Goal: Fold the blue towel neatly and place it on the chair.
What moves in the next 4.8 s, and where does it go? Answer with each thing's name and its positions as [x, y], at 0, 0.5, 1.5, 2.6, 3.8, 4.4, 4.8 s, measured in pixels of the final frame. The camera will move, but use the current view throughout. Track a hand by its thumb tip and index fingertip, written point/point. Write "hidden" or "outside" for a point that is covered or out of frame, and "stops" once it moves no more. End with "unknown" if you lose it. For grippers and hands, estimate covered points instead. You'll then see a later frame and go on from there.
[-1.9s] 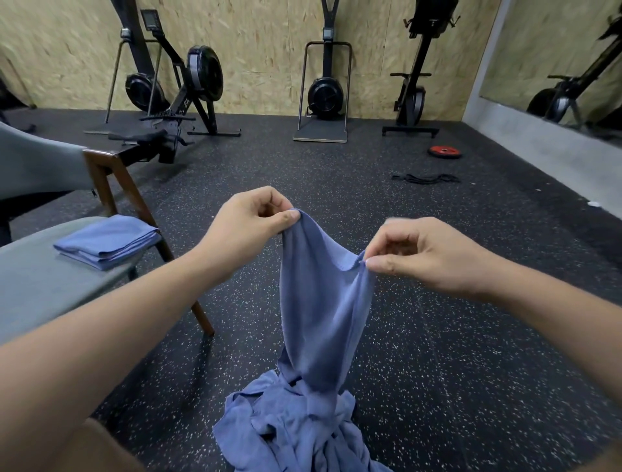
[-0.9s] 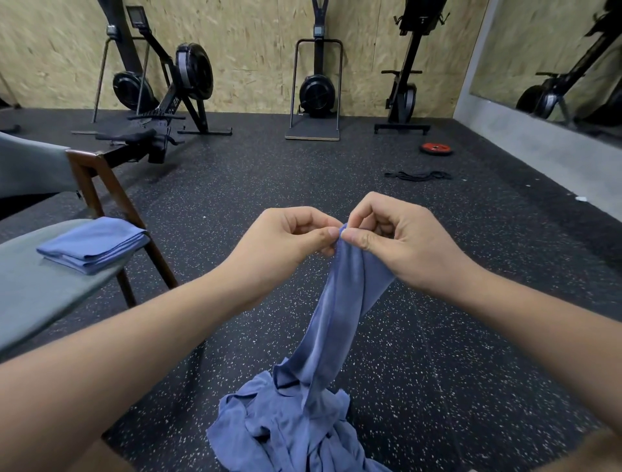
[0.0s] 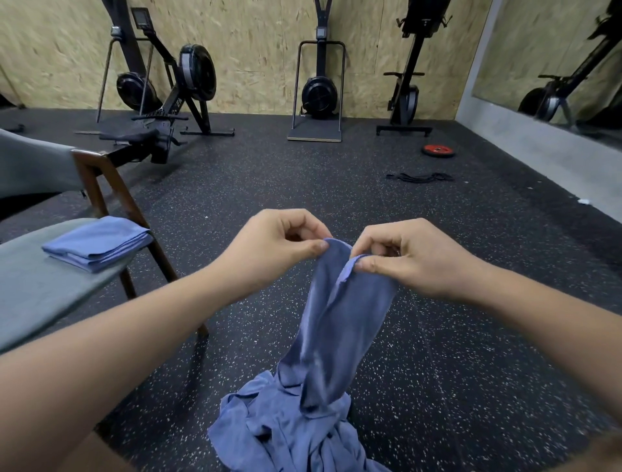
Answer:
blue towel: [342, 316] [343, 312] [326, 287] [356, 307] [378, 288] [393, 278] [384, 262]
left hand: [323, 247]/[324, 244] [332, 251]/[335, 249] [300, 223]/[294, 223] [343, 251]/[328, 254] [349, 258]/[341, 263] [381, 301]/[356, 304] [318, 272]/[308, 283]
right hand: [357, 266]/[358, 267] [352, 247]/[365, 261] [374, 235]/[388, 241] [354, 241]/[361, 243] [399, 196]/[410, 206] [400, 184]/[411, 190] [443, 163]/[454, 173]

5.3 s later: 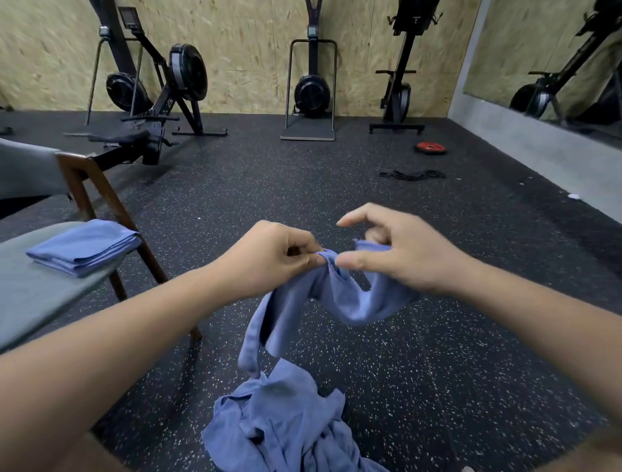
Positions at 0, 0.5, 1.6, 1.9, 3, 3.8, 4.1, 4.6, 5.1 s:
blue towel: [326, 290] [344, 323] [327, 272] [325, 276] [330, 287] [325, 342] [332, 326] [332, 336] [328, 327]
left hand: [322, 259]/[315, 265] [330, 290]/[320, 291] [240, 274]/[240, 275] [232, 274]/[228, 277] [213, 285]/[218, 281] [241, 258]/[238, 262] [264, 260]/[257, 268] [303, 268]/[298, 274] [325, 267]/[317, 272]
right hand: [341, 257]/[344, 231] [350, 271]/[351, 274] [401, 239]/[401, 243] [413, 247]/[412, 251] [426, 267]/[426, 270] [406, 265]/[405, 255] [383, 256]/[376, 247] [357, 266]/[342, 256] [337, 279]/[316, 260]

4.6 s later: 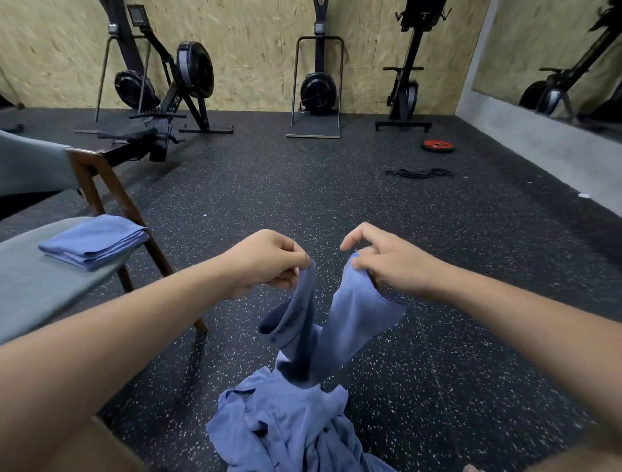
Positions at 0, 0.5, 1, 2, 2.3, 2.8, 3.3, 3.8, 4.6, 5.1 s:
blue towel: [335, 331] [332, 322] [328, 302] [338, 324] [343, 309] [329, 290] [319, 319] [349, 323] [352, 247] [354, 247]
left hand: [307, 264]/[302, 269] [330, 262]/[321, 268] [326, 252]/[324, 239] [327, 266]/[317, 266] [317, 260]/[297, 268] [306, 246]/[293, 243] [322, 271]/[318, 257] [346, 287]/[337, 266] [266, 257]/[261, 255] [261, 253]/[248, 246]
right hand: [361, 263]/[346, 252] [341, 275]/[321, 256] [342, 257]/[337, 259] [346, 250]/[348, 252] [357, 246]/[358, 249] [363, 239]/[365, 242] [334, 284]/[339, 258] [339, 265]/[342, 264] [414, 199]/[414, 203] [431, 198]/[429, 202]

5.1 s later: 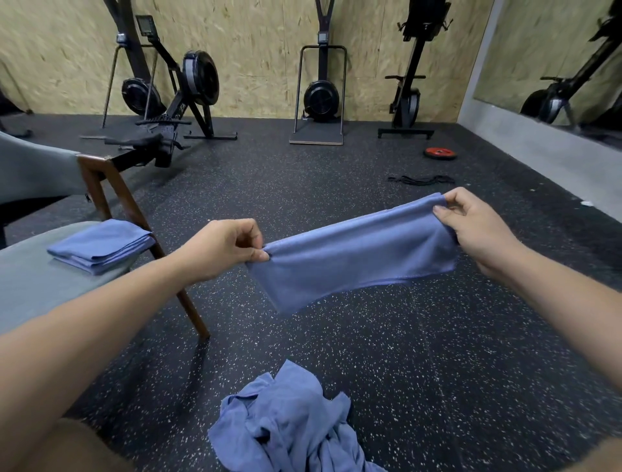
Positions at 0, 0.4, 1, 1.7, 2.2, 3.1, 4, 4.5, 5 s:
blue towel: [358, 253] [348, 259] [342, 302] [319, 289] [307, 306] [319, 297] [355, 263] [332, 291] [339, 309]
left hand: [266, 258]/[253, 252] [266, 238]/[260, 243] [326, 251]/[312, 255] [315, 254]/[315, 247] [325, 256]/[317, 233] [320, 270]/[310, 249] [301, 267]/[293, 265] [300, 245]/[297, 229] [319, 260]/[318, 237]
right hand: [434, 205]/[432, 209] [425, 214]/[427, 219] [349, 250]/[357, 252] [344, 263]/[335, 250] [320, 277]/[329, 266] [339, 285]/[340, 261] [371, 226]/[382, 233] [347, 279]/[344, 255] [334, 272]/[344, 268]

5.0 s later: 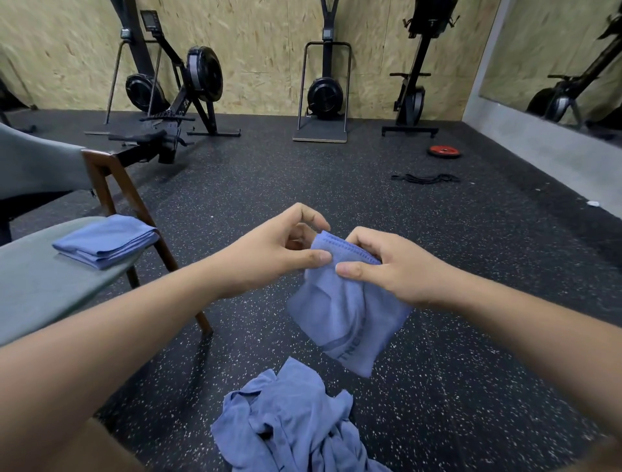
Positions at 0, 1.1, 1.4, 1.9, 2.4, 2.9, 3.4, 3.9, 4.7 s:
blue towel: [345, 307] [350, 285] [320, 278] [185, 289] [57, 285] [47, 282] [35, 272] stops
blue towel: hidden hidden hidden hidden hidden hidden [293, 408] [293, 408] [317, 436]
left hand: [326, 258]/[325, 234] [324, 246]/[309, 246] [300, 227]/[300, 240] [167, 237]/[165, 248] [41, 247]/[35, 260] [36, 255]/[29, 258] [126, 239]/[124, 238] [272, 360]/[274, 352] [291, 384]/[287, 377]
right hand: [340, 270]/[351, 266] [343, 249]/[362, 239] [336, 275]/[337, 264] [211, 290]/[214, 282] [74, 271]/[82, 271] [76, 269]/[74, 271] [175, 269]/[170, 270] [291, 363]/[290, 360] [300, 405]/[310, 408]

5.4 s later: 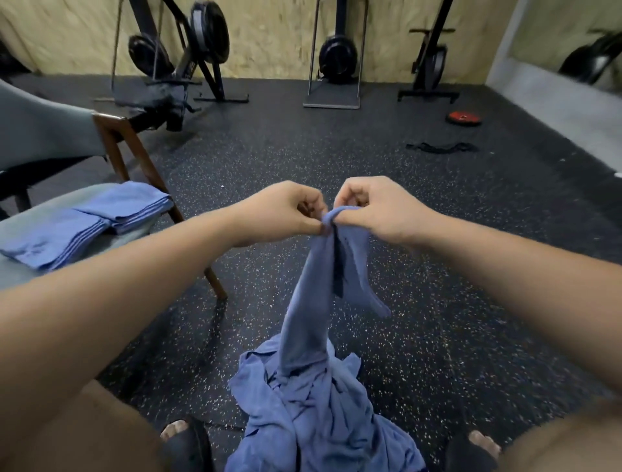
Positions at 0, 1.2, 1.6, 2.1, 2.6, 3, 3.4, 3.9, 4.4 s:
blue towel: [321, 287] [339, 292] [339, 279] [319, 273] [323, 267] [343, 277] [350, 276] [352, 274] [335, 251]
left hand: [323, 231]/[318, 227] [347, 222]/[337, 221] [301, 190]/[291, 193] [257, 177]/[249, 182] [293, 175]/[286, 183] [344, 205]/[339, 210] [358, 203]/[360, 212] [364, 212]/[366, 206] [321, 180]/[324, 183]
right hand: [337, 219]/[340, 216] [345, 247]/[359, 233] [367, 253]/[385, 246] [396, 241]/[410, 241] [386, 223]/[375, 210] [373, 232]/[371, 224] [373, 208]/[379, 216] [374, 197]/[379, 208] [387, 219]/[406, 229]

